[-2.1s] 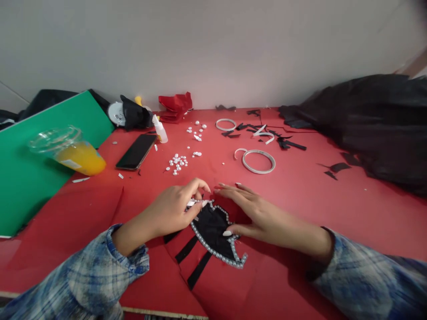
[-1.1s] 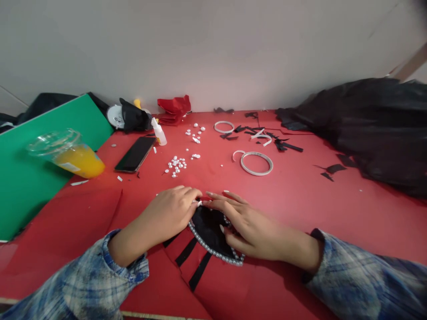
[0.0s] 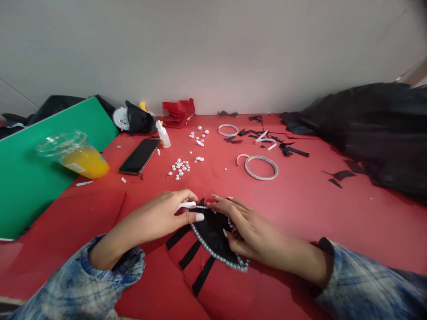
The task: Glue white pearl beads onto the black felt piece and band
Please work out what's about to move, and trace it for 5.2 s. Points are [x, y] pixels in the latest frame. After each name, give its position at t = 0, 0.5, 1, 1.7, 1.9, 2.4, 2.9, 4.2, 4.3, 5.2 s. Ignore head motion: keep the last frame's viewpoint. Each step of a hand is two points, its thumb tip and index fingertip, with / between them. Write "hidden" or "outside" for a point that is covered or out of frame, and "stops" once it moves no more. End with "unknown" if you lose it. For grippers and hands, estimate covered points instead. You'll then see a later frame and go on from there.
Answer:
pearl-trimmed black felt piece on red backing: [213, 236] [212, 235] [212, 234] [213, 235] [218, 236] [222, 233] [228, 229] [220, 232] [220, 233] [214, 235]
pearl bead strip with white tape: [192, 205] [185, 212] [178, 205] [203, 207] [204, 208] [207, 210] [169, 209] hidden hidden [187, 222]
left hand: [199, 213]/[199, 205] [169, 229]/[178, 233] [158, 201]/[146, 208] [193, 204]/[197, 208] [201, 206]/[204, 208] [191, 215]/[200, 212] [194, 233]/[203, 226] [191, 229]/[191, 227] [192, 230]/[191, 228] [187, 218]/[193, 218]
right hand: [232, 230]/[209, 206] [230, 230]/[210, 202] [230, 232]/[209, 204] [229, 231]/[209, 205] [232, 231]/[208, 206] [239, 224]/[212, 209] [241, 212]/[216, 209] [226, 225]/[205, 213] [224, 225]/[205, 214] [213, 221]/[204, 224]

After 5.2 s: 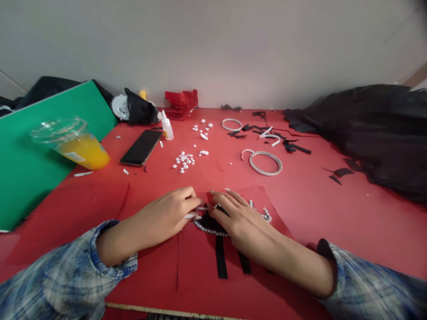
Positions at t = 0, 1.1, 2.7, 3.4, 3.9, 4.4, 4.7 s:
pearl-trimmed black felt piece on red backing: [220, 228] [220, 227] [222, 219] [219, 219] [221, 218] [222, 217] [242, 226]
pearl bead strip with white tape: [193, 214] [196, 207] [194, 210] [193, 208] [194, 210] [181, 191] [166, 169]
left hand: [194, 210]/[199, 211] [196, 201]/[207, 203] [196, 208]/[204, 210] [197, 209]/[202, 205] [194, 206]/[200, 211] [186, 190]/[192, 190] [179, 168]/[175, 166]
right hand: [219, 214]/[209, 216] [221, 217]/[208, 216] [209, 202]/[211, 198] [213, 205]/[207, 200] [212, 205]/[211, 199] [210, 201]/[205, 200] [219, 191]/[203, 182]

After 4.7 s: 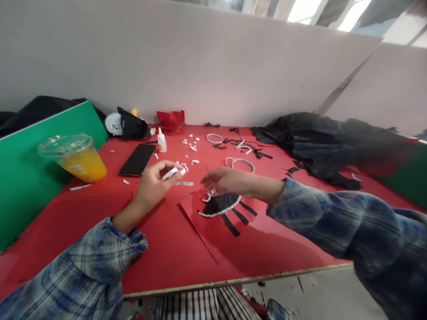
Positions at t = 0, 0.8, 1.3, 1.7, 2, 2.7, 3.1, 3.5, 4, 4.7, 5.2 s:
pearl bead strip with white tape: [173, 173] [198, 195] [202, 199] [200, 188] [203, 193] [206, 189] [206, 190] [206, 194] [207, 197] [205, 191] [210, 198]
left hand: [184, 172]/[179, 171] [203, 195]/[204, 195] [205, 197]/[202, 199] [194, 184]/[186, 190] [202, 191]/[201, 172] [199, 195]/[200, 198] [198, 195]/[196, 202] [200, 197]/[197, 204] [205, 197]/[204, 203] [208, 198]/[199, 163] [213, 198]/[213, 194]
right hand: [215, 188]/[201, 183] [207, 194]/[208, 191] [209, 196]/[214, 195] [218, 188]/[220, 187] [217, 191]/[217, 191] [222, 184]/[219, 181] [218, 190]/[212, 189] [220, 189]/[214, 196] [217, 192]/[216, 198] [216, 191]/[214, 196] [218, 193]/[213, 196]

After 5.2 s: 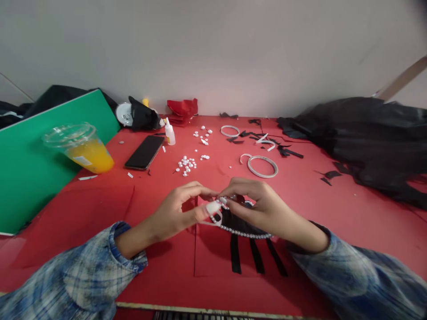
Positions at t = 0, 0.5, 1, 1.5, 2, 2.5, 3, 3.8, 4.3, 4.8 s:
pearl-trimmed black felt piece on red backing: [242, 225] [242, 225] [242, 225] [242, 225] [242, 225] [242, 225] [242, 225] [242, 225] [243, 223] [234, 251]
pearl bead strip with white tape: [215, 206] [206, 200] [211, 202] [215, 203] [213, 198] [210, 219] [204, 223] [203, 232] [192, 203] [210, 204]
left hand: [218, 207]/[220, 200] [219, 207]/[220, 195] [214, 203]/[212, 207] [198, 209]/[213, 206] [197, 204]/[211, 199] [210, 221]/[207, 229] [215, 226]/[201, 235] [209, 227]/[199, 245] [206, 203]/[190, 211] [226, 205]/[212, 207]
right hand: [226, 201]/[219, 203] [228, 201]/[219, 202] [226, 202]/[219, 204] [224, 201]/[224, 209] [225, 197]/[221, 198] [229, 205]/[224, 205] [226, 224]/[217, 202] [224, 215]/[220, 204] [260, 244]/[240, 214] [251, 255]/[231, 224]

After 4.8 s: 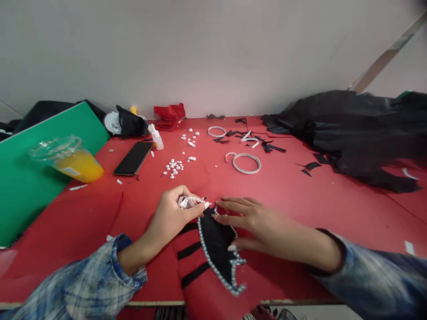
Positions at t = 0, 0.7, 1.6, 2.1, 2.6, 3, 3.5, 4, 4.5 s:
pearl-trimmed black felt piece on red backing: [216, 244] [211, 242] [214, 240] [210, 241] [209, 246] [211, 249] [207, 250] [202, 251] [199, 252]
pearl bead strip with white tape: [191, 202] [205, 205] [210, 214] [213, 215] [214, 217] [214, 218] [214, 220] stops
left hand: [206, 202]/[194, 205] [212, 208]/[215, 206] [215, 221]/[220, 216] [205, 215]/[205, 220] [209, 215]/[215, 211] [211, 216]/[210, 217] [206, 220]/[210, 219] stops
right hand: [232, 246]/[214, 220] [231, 220]/[222, 203] [234, 225]/[222, 220] [234, 225]/[224, 224] [233, 220]/[221, 212] [223, 220]/[219, 225] [224, 224]/[222, 228] [227, 226]/[219, 226] [223, 226]/[220, 231]

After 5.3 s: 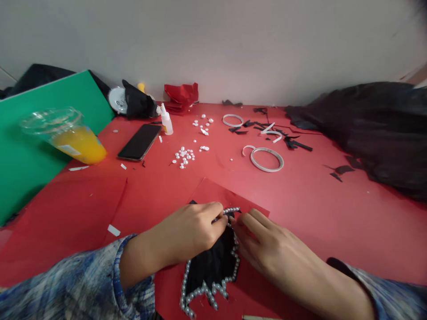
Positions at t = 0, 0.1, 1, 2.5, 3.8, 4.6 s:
pearl-trimmed black felt piece on red backing: [211, 262] [211, 262] [212, 262] [216, 261] [241, 242] [241, 238]
pearl bead strip with white tape: [229, 225] [229, 225] [232, 226] [229, 223] hidden [217, 210]
left hand: [221, 224]/[223, 223] [221, 224]/[223, 223] [219, 224]/[220, 226] [217, 221]/[224, 223] [213, 216]/[218, 218] [207, 215]/[215, 216]
right hand: [241, 231]/[237, 241] [243, 232]/[238, 239] [246, 236]/[236, 229] [237, 253]/[228, 206] [235, 242]/[219, 204] [239, 250]/[221, 203]

